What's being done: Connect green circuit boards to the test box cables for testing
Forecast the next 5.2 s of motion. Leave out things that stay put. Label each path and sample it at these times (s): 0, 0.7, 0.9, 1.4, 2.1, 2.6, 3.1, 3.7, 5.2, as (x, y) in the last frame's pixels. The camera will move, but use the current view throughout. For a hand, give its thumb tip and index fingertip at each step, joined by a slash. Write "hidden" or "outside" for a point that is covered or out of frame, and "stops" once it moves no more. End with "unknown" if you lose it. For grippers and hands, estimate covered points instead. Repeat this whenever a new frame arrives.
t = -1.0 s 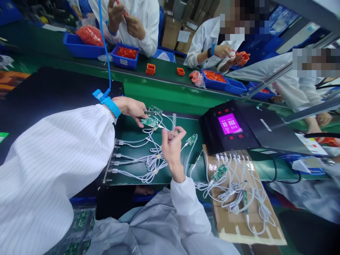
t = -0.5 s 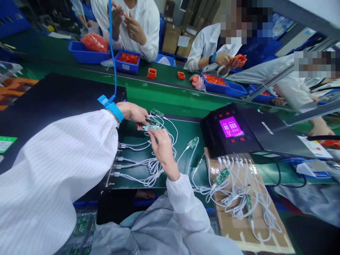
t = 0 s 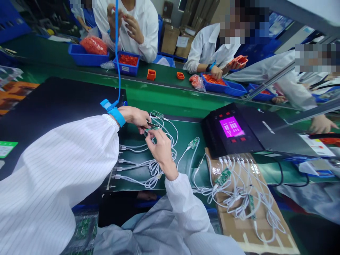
green circuit board: hidden hidden hidden hidden hidden hidden hidden (156, 122) (157, 136)
left hand: (152, 130)/(149, 130) (152, 130)/(150, 130) (154, 130)/(150, 130) (155, 129)/(151, 131) (149, 126)/(153, 129) (150, 126)/(152, 130) (152, 123)/(146, 125) (162, 129)/(147, 131) (161, 145)/(152, 143)
right hand: (150, 134)/(147, 133) (150, 134)/(147, 134) (151, 133)/(148, 135) (151, 132)/(149, 135) (153, 131)/(149, 129) (154, 131)/(149, 130) (156, 141)/(155, 141) (162, 146)/(163, 144) (168, 146)/(165, 153)

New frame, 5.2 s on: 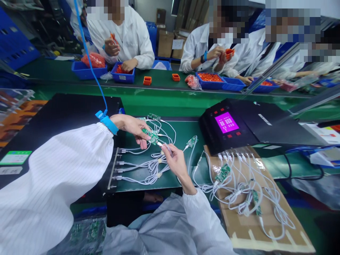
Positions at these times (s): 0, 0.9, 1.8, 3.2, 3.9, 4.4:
green circuit board: (151, 137) (147, 147) (149, 148) (152, 149) (143, 152) (143, 152)
white test cable: (155, 163) (164, 158) (166, 159) (167, 157) (159, 163) (159, 163)
left hand: (154, 145)/(147, 144) (148, 153)/(143, 149) (150, 151)/(147, 149) (151, 152)/(147, 152) (151, 142)/(151, 138) (34, 126)/(51, 127)
right hand: (162, 146)/(161, 153) (144, 152)/(140, 150) (146, 152)/(143, 150) (144, 157)/(140, 156) (136, 159)/(137, 160) (82, 188)/(89, 162)

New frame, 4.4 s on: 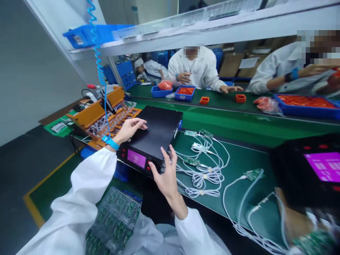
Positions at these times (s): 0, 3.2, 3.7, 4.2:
green circuit board: (254, 174) (259, 175) (252, 171) (272, 178)
white test cable: (234, 212) (224, 199) (231, 202) (253, 222)
right hand: (153, 162)/(161, 148) (251, 179)/(250, 177) (244, 169)/(250, 178) (293, 211)/(285, 193)

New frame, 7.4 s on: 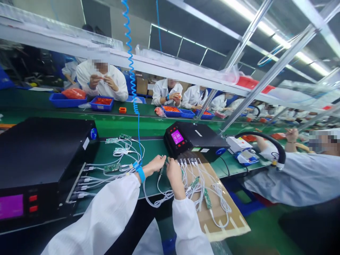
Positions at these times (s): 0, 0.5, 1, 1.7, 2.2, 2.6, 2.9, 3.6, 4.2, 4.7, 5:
green circuit board: (164, 162) (171, 160) hidden hidden hidden hidden hidden hidden hidden hidden hidden
green circuit board: (179, 177) (179, 177) (179, 177) (179, 177) (179, 177) (187, 169) (187, 170) (185, 170) (181, 167) (178, 164) (177, 163)
white test cable: (154, 195) (164, 191) (173, 187) (158, 189) (182, 183) stops
white test cable: hidden hidden (188, 177) (188, 177) (184, 182) (191, 185) (191, 186) (191, 187) (188, 188) (189, 184) (184, 178)
left hand: (167, 154)/(164, 160) (175, 154)/(171, 161) unknown
right hand: (169, 164)/(168, 159) (175, 158)/(173, 160) (175, 160)/(171, 165) (161, 170)/(159, 173) (182, 168)/(181, 172) (189, 164)/(187, 166) (188, 165)/(184, 168) (186, 165)/(183, 169) (189, 164)/(184, 168) (186, 170)/(182, 179) (178, 175)/(175, 182)

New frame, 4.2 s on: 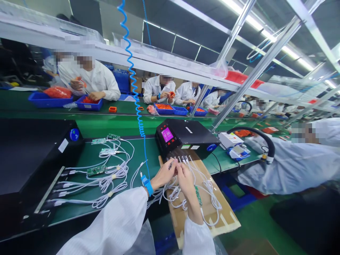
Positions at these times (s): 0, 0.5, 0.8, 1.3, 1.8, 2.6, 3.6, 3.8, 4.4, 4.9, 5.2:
green circuit board: (184, 184) (184, 184) (184, 184) (184, 184) (184, 184) (206, 192) (191, 180) (189, 176) hidden hidden hidden
green circuit board: (199, 196) (199, 196) (199, 196) (199, 196) (199, 196) (199, 196) (199, 196) (199, 196) (199, 196) (198, 197) (209, 190)
bunch of green circuit boards: hidden hidden hidden (149, 157) (162, 168) (195, 178) (187, 171) (186, 169) (192, 171) (199, 173) (201, 177)
white test cable: (171, 190) (170, 186) (168, 180) (170, 180) (171, 174) stops
white test cable: (186, 194) (186, 194) (186, 194) (186, 194) (186, 194) (208, 200) (191, 197) (189, 195) (197, 202) stops
white test cable: (215, 202) (215, 202) (215, 202) (215, 202) (215, 202) (215, 202) (215, 202) (215, 202) (215, 202) (208, 214) (215, 205)
left hand: (178, 160)/(178, 167) (167, 150)/(167, 158) (159, 146)/(164, 154) (142, 143)/(148, 147) (169, 157)/(166, 157) (208, 177)/(203, 180) (195, 164)/(193, 171) (188, 157)/(187, 164) (207, 170)/(197, 169) (209, 177)/(204, 171) (213, 180)/(206, 177)
right hand: (177, 163)/(173, 167) (174, 170)/(170, 179) (166, 175)/(164, 182) (167, 180)/(164, 186) (180, 192)/(191, 175) (219, 179)/(216, 180) (188, 195)/(186, 204) (187, 202)/(183, 211) (204, 240)/(194, 205) (202, 187)/(198, 186) (218, 180)/(214, 191)

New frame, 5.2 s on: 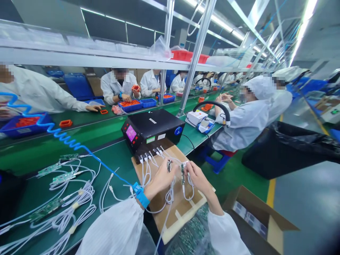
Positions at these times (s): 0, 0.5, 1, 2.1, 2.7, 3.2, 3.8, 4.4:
green circuit board: (183, 173) (185, 169) (184, 169) (176, 169) hidden hidden hidden hidden
bunch of green circuit boards: (169, 166) (180, 166) (180, 169) (170, 161) (188, 215) (193, 254) outside outside
white test cable: (189, 186) (188, 186) (183, 186) (187, 173) (208, 187) stops
left hand: (179, 164)/(175, 163) (189, 163)/(189, 168) (189, 168)/(188, 172) (176, 151)/(174, 154) (200, 214)/(192, 203) outside/(204, 241) outside/(194, 235) (193, 248)/(193, 234)
right hand: (186, 161)/(186, 172) (187, 162)/(185, 171) (189, 170)/(184, 175) (175, 182)/(173, 178) (190, 228)/(179, 217) outside/(178, 254) outside outside

